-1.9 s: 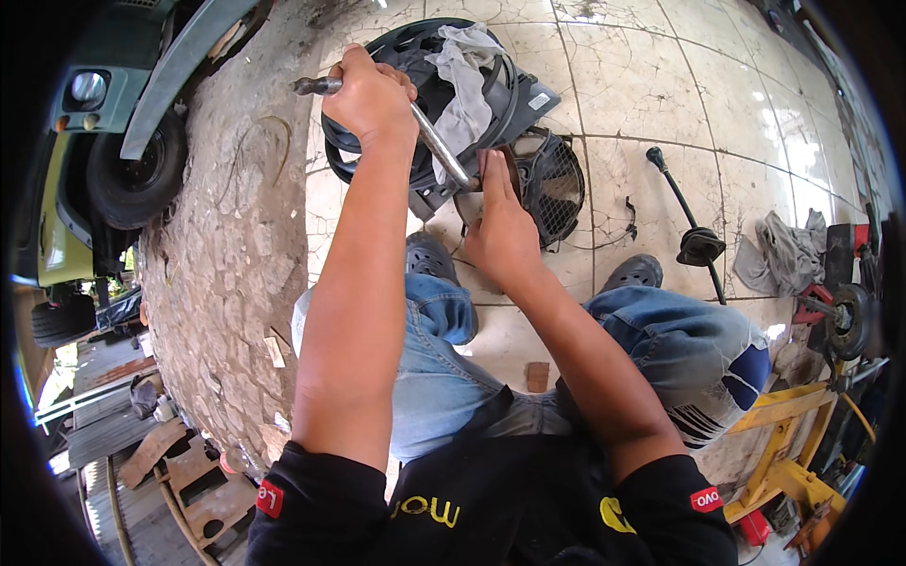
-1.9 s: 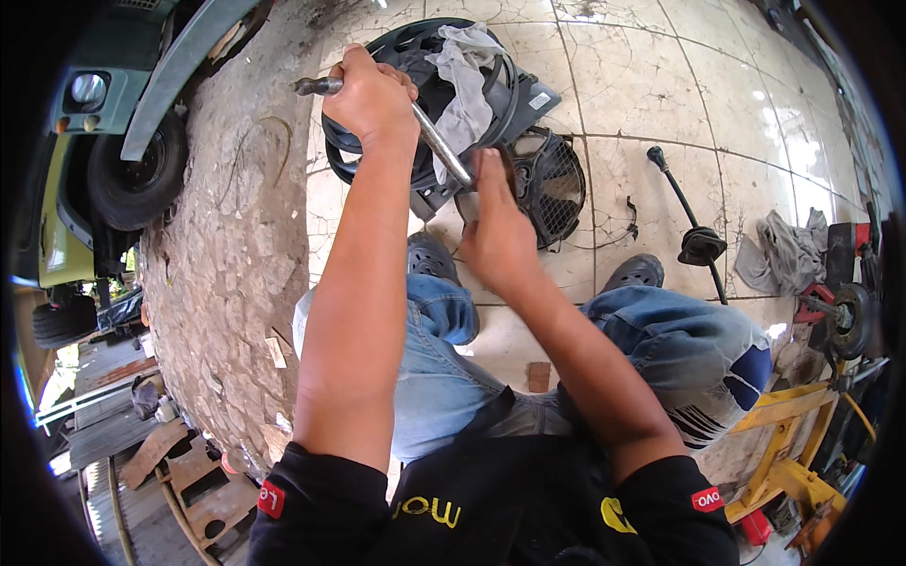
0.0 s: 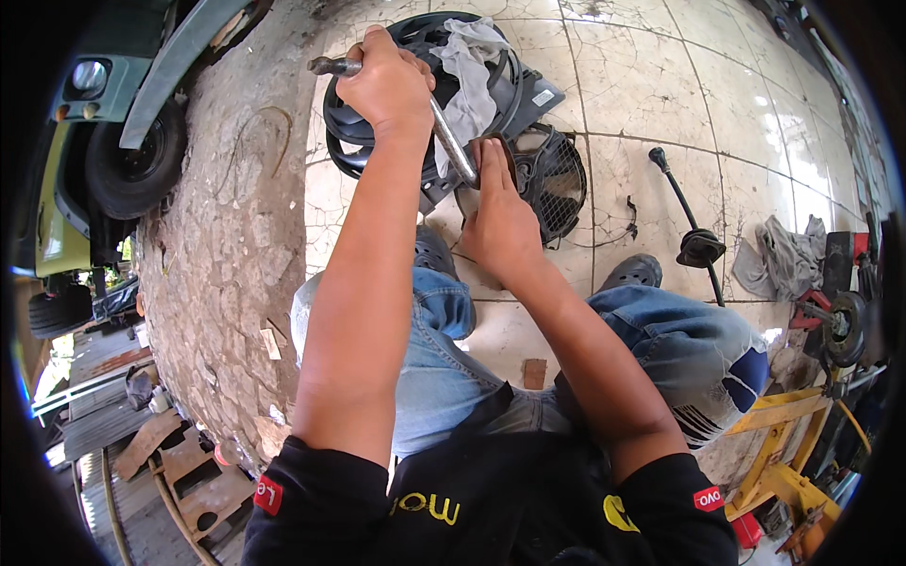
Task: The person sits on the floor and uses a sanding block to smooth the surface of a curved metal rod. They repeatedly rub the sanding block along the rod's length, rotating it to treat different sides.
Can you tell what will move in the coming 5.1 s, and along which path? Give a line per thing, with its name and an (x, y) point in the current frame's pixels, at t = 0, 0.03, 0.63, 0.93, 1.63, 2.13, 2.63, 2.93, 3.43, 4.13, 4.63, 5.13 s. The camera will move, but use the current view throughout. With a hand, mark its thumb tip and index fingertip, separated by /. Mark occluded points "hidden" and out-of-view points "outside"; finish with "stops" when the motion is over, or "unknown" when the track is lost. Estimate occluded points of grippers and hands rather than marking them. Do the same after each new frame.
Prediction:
bent metal rod: (450, 144) (449, 142) (442, 142) (437, 143) (413, 158) (411, 163) (421, 155) (436, 146) (467, 104) (505, 130) (466, 177) (451, 126)
reddish-brown sanding block: (474, 170) (474, 170) (469, 169) (465, 169) (467, 182) (452, 174) (452, 176) (509, 152) (547, 128) (540, 124) (497, 150) (589, 114)
left hand: (368, 33)/(378, 55) (370, 32)/(379, 53) (360, 35)/(371, 56) (354, 38)/(366, 60) (327, 60)/(339, 81) (323, 72)/(339, 93) (346, 51)/(365, 81) (344, 44)/(365, 67) (373, 34)/(388, 57) (454, 111)/(461, 110) (443, 143)/(452, 146) (376, 81)/(398, 80)
right hand: (478, 223)/(493, 147) (478, 222)/(494, 146) (480, 215)/(486, 141) (481, 213)/(485, 139) (474, 225)/(482, 153) (457, 228)/(460, 154) (469, 221)/(463, 150) (506, 192)/(502, 154) (529, 167)/(542, 124) (524, 166)/(566, 108) (491, 198)/(499, 135) (570, 142)/(589, 86)

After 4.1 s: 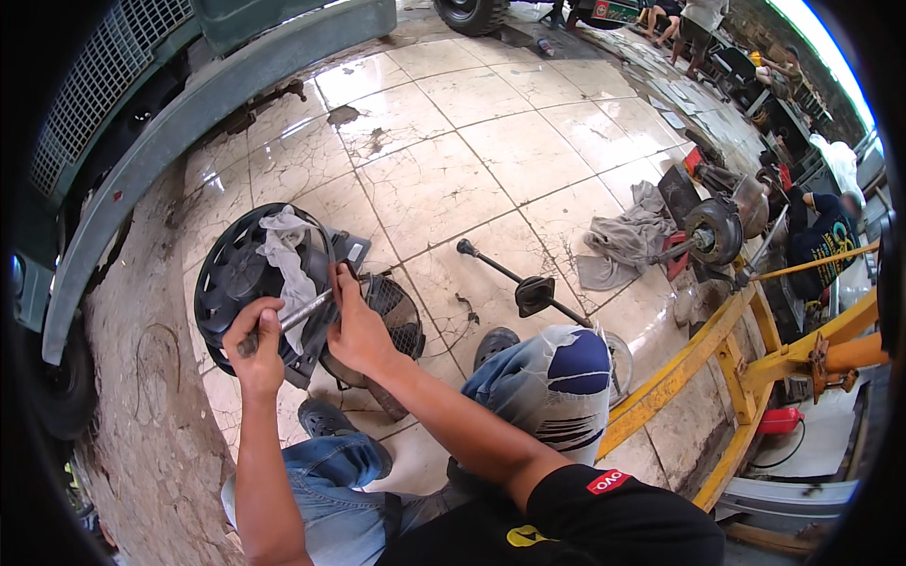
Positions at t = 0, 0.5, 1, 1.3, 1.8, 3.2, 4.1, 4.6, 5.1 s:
bent metal rod: (307, 308) (302, 352) (266, 325) (268, 315) (264, 310) (266, 320) (280, 318) (280, 313) (269, 312)
reddish-brown sanding block: (337, 287) (319, 321) (362, 264) (364, 260) (352, 277) (290, 291) (319, 269) (352, 261) (309, 285)
left hand: (269, 310)/(275, 307) (275, 334)/(284, 334) (212, 309)/(224, 304) (224, 306)/(233, 300) (214, 305)/(226, 299) (226, 313)/(240, 314) (229, 315)/(243, 316) (225, 312)/(239, 313) (213, 317)/(225, 315)
right hand: (340, 324)/(349, 265) (332, 359)/(314, 310) (357, 293)/(354, 242) (365, 290)/(362, 242) (359, 307)/(353, 259) (325, 326)/(301, 278) (339, 304)/(325, 254) (349, 294)/(346, 261) (321, 319)/(315, 291)

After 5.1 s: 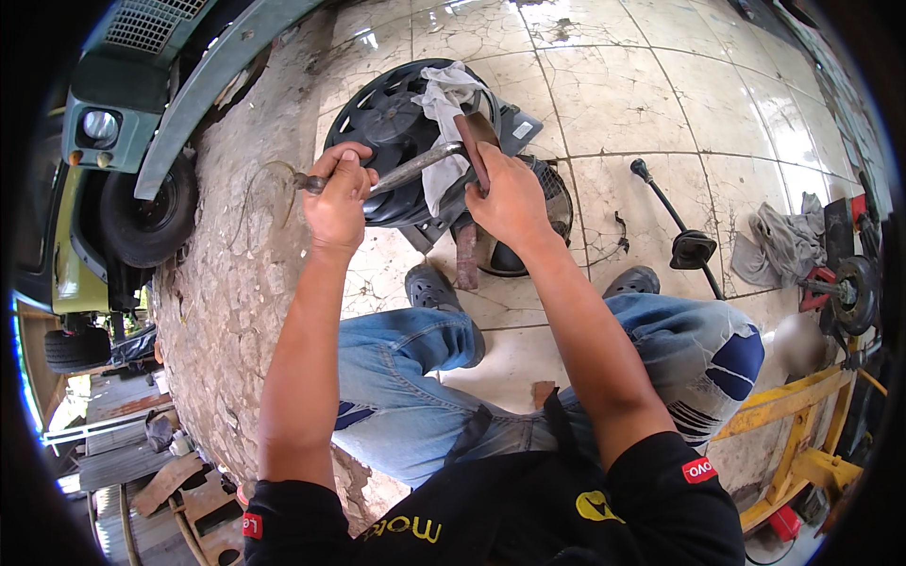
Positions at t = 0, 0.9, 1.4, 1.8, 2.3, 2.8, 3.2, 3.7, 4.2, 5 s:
bent metal rod: (422, 161) (420, 163) (442, 167) (445, 174) (448, 172) (457, 175) (450, 169) (458, 164) (428, 139) (430, 148)
reddish-brown sanding block: (476, 146) (459, 143) (494, 128) (464, 128) (475, 134) (474, 137) (476, 139) (495, 126) (466, 126) (459, 133)
left hand: (349, 153)/(366, 154) (351, 151)/(370, 154) (360, 155)/(380, 160) (368, 165)/(386, 172) (373, 158)/(391, 165) (384, 157)/(400, 163) (380, 152)/(397, 160) (387, 145)/(402, 149) (388, 123)/(401, 123) (402, 141)/(417, 141)
right hand: (478, 185)/(481, 154) (454, 176)/(463, 133) (503, 128)/(487, 132) (473, 134)/(463, 126) (491, 138)/(478, 139) (496, 137)/(484, 141) (496, 147)/(488, 151) (513, 134)/(498, 126) (462, 142)/(471, 125) (446, 184)/(464, 121)

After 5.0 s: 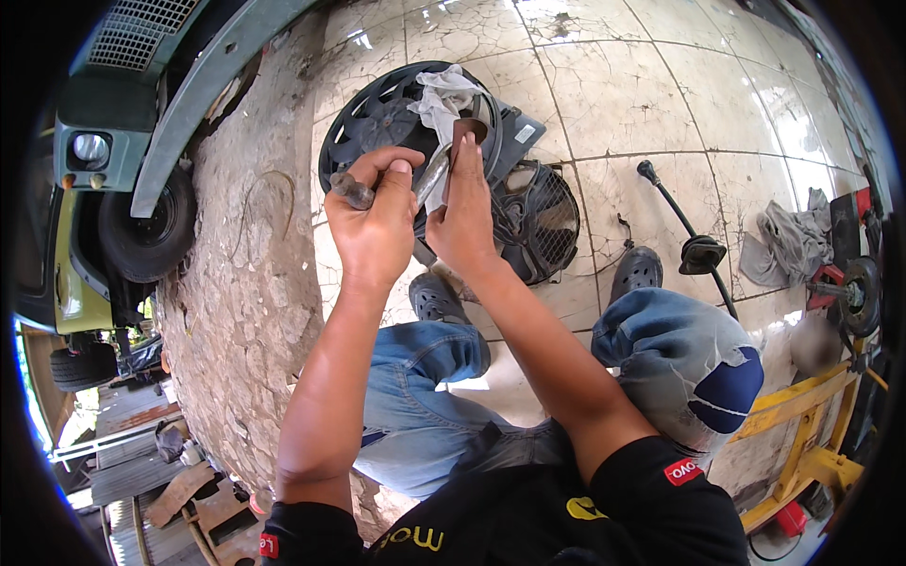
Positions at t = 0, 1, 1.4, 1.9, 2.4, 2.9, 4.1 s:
bent metal rod: (432, 170) (453, 164) (455, 165) (438, 169) (442, 169) stops
reddish-brown sanding block: (462, 146) (469, 119) (468, 119) (462, 141) (465, 129) (456, 119) (455, 117)
right hand: (449, 199)/(466, 134) (477, 175)/(476, 108) (477, 182)/(476, 113) (467, 199)/(465, 130) (473, 190)/(471, 121) (476, 181)/(462, 116) (475, 175)/(458, 119)

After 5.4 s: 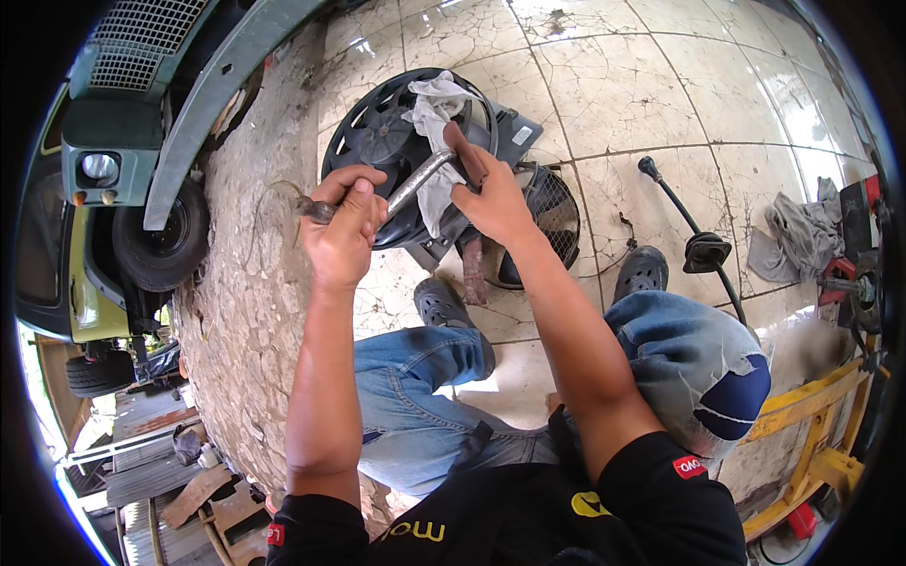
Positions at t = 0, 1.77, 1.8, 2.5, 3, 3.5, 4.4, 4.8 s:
bent metal rod: (422, 174) (415, 186) (415, 189) (414, 180) (413, 186) (414, 193) (409, 180) (402, 180)
reddish-brown sanding block: (462, 149) (478, 130) (477, 126) (472, 127) (457, 142) (460, 130) (472, 131) (449, 119)
left hand: (362, 180)/(379, 178) (387, 172)/(403, 172) (384, 174)/(401, 174) (385, 166)/(400, 166) (393, 165)/(410, 166) (403, 163)/(419, 163) (381, 171)/(396, 172) (361, 175)/(377, 176)
right hand: (464, 184)/(460, 151) (484, 153)/(473, 110) (486, 151)/(475, 106) (480, 149)/(471, 101) (472, 159)/(450, 113) (484, 161)/(447, 118) (489, 158)/(462, 107) (468, 159)/(449, 104)

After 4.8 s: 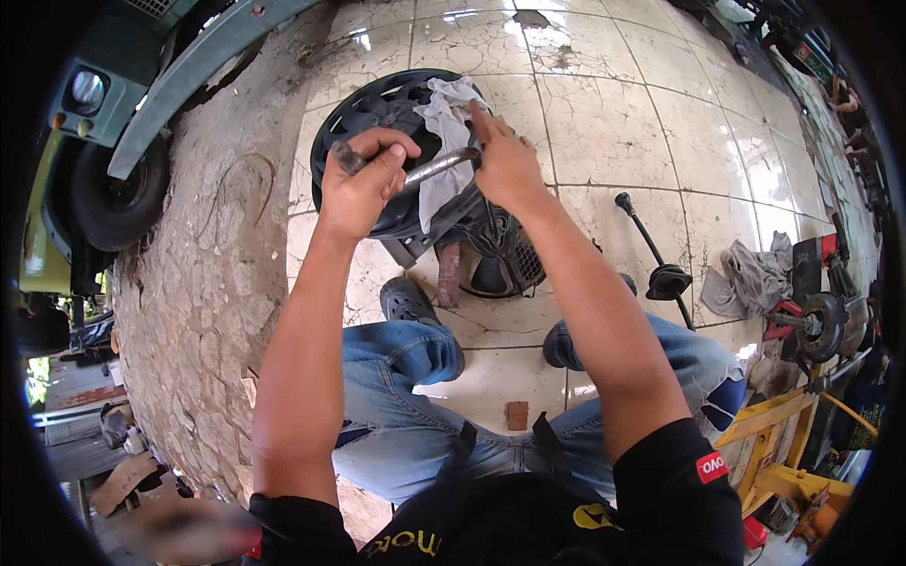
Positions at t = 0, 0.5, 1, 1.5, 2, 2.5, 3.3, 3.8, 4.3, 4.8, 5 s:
reddish-brown sanding block: (476, 122) (466, 160) (472, 136) (510, 124) (500, 140) (494, 149) (530, 168) (497, 140) (492, 153) (479, 167) (485, 164)
left hand: (402, 148)/(415, 154) (403, 144)/(414, 153) (401, 140)/(415, 146) (417, 139)/(429, 146) (411, 136)/(424, 143) (426, 136)/(437, 143) (385, 139)/(399, 143) (355, 159)/(373, 164) (349, 157)/(367, 162) (366, 160)/(382, 162) (353, 128)/(367, 135)
right hand: (483, 163)/(480, 108) (474, 185)/(478, 131) (475, 184)/(480, 123) (495, 162)/(518, 106) (488, 172)/(509, 121) (479, 180)/(502, 122) (506, 197)/(535, 141) (477, 180)/(502, 124) (468, 189)/(495, 140) (479, 200)/(480, 141) (489, 199)/(475, 144)

